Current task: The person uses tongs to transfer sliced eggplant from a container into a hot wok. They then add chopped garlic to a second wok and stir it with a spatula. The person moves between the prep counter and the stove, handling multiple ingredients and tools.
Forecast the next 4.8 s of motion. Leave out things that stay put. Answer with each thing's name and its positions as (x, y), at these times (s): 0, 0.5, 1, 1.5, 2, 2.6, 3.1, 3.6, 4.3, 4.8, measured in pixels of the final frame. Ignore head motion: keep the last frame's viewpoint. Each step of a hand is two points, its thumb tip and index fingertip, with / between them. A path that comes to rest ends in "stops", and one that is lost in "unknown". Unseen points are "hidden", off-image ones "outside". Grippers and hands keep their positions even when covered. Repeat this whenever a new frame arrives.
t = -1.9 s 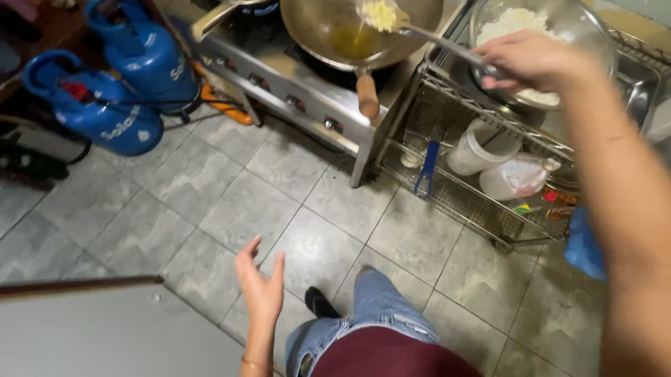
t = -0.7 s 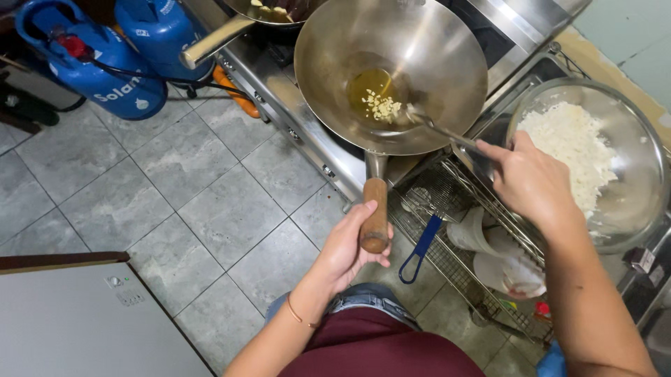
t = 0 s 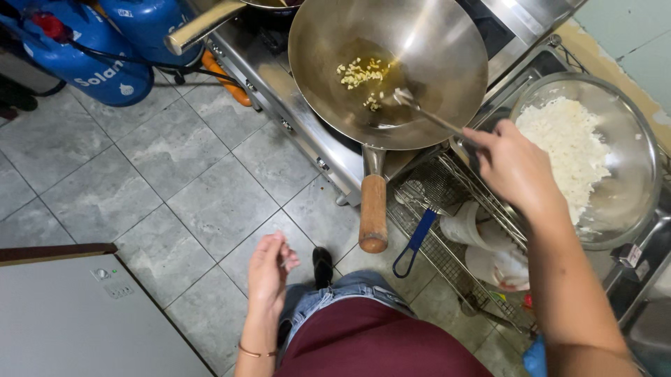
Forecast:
long metal spatula: (435, 118) (426, 117) (415, 113) (492, 121) hidden hidden hidden hidden hidden hidden
left hand: (278, 234)/(284, 242) (270, 236)/(260, 236) (269, 230)/(263, 224) (263, 233)/(262, 233) (257, 244)/(252, 241) outside outside outside outside outside
right hand: (483, 156)/(467, 134) (469, 173)/(463, 150) (454, 167)/(446, 140) (512, 169)/(513, 148) unknown

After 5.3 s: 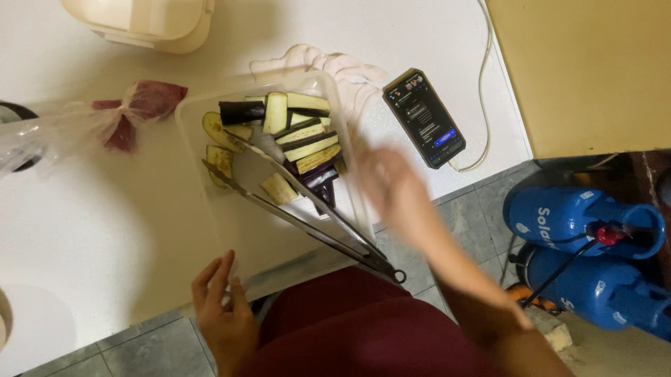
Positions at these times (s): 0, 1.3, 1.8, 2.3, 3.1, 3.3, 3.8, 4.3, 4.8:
metal tongs: (304, 207) (304, 207) (323, 131) (336, 119) (336, 119) (336, 119) hidden hidden hidden
clear plastic container of sliced eggplant: (275, 183) (311, 130) (299, 113) (299, 113) (299, 113) (299, 113) hidden hidden hidden
small metal cup: (19, 136) (19, 136) (19, 136) (19, 136) outside (27, 113) outside outside outside
left hand: (236, 278)/(230, 253) (284, 224)/(277, 199) (254, 209)/(257, 215) (142, 252)/(158, 254) outside outside outside outside outside
right hand: (350, 176)/(356, 156) outside (358, 183)/(366, 136) (256, 162)/(239, 122) (29, 147)/outside (35, 137)/outside outside outside outside

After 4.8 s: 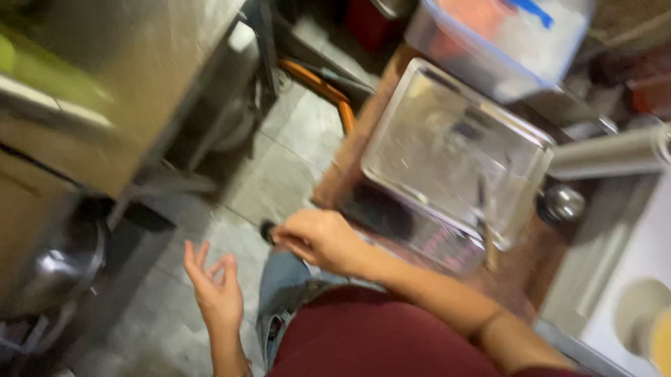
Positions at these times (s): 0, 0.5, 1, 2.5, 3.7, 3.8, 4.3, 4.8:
left hand: (234, 255)/(189, 238) (213, 86)/(195, 55) outside unknown
right hand: (281, 238)/(283, 229) (297, 69)/(304, 71) outside unknown

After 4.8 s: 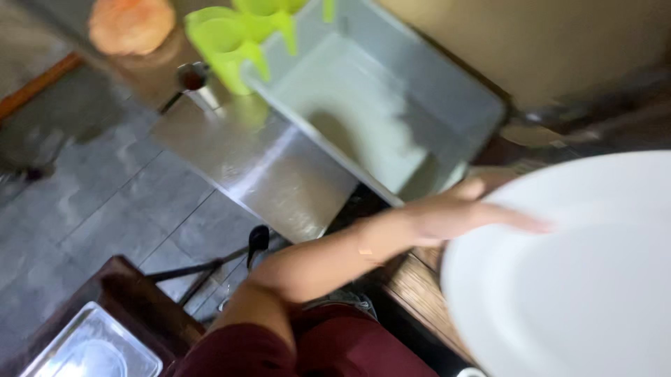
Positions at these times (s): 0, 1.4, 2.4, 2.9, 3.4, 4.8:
white plate: (571, 267) (289, 142) hidden hidden hidden hidden
left hand: (540, 231)/(556, 194) (125, 167)/(124, 169) outside outside outside outside
right hand: (638, 289)/(629, 294) (272, 114)/(272, 122) outside outside outside outside

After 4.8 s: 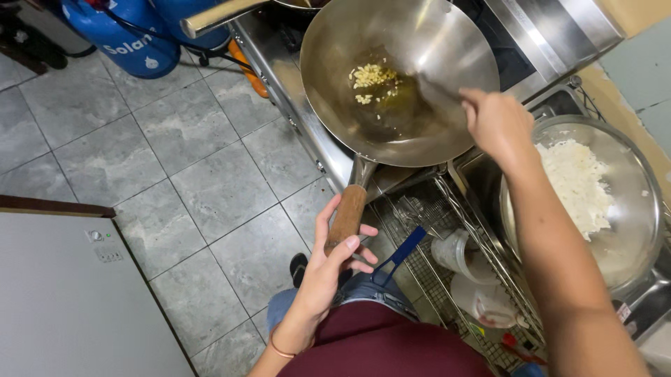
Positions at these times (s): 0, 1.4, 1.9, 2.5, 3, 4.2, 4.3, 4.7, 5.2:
long metal spatula: (446, 92) (451, 127) (452, 136) (616, 261) hidden hidden hidden hidden hidden
metal tongs: hidden hidden hidden hidden hidden outside outside (30, 161) outside
left hand: (353, 237)/(339, 196) (317, 253)/(323, 227) (321, 278)/(326, 252) (332, 302)/(334, 276) (294, 340)/(286, 314) outside outside (74, 248)/(119, 230) (90, 150)/(117, 152)
right hand: (464, 104)/(459, 93) (478, 153)/(477, 141) (489, 173)/(486, 164) (597, 275)/(613, 272) (459, 271)/(485, 254) outside outside (48, 215)/(51, 210) (120, 72)/(142, 60)

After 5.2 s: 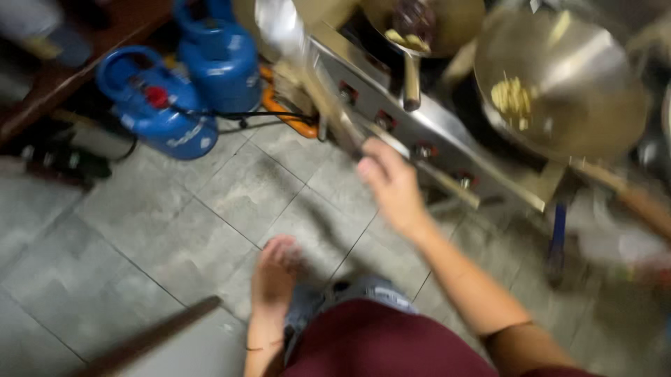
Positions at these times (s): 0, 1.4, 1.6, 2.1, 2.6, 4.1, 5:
metal tongs: (320, 89) (425, 18) (414, 21) (459, 37) (461, 41) (464, 26) (440, 54)
left hand: (273, 246)/(285, 239) (205, 196)/(216, 199) (214, 194)/(225, 198) (212, 208)/(220, 211) (217, 214)/(225, 215) (229, 219)/(237, 219) (183, 183)/(188, 190)
right hand: (362, 166)/(364, 149) (430, 38)/(453, 41) (420, 39)/(438, 40) (471, 60)/(496, 54) (476, 65)/(496, 50) (474, 43)/(497, 46) (429, 89)/(446, 96)

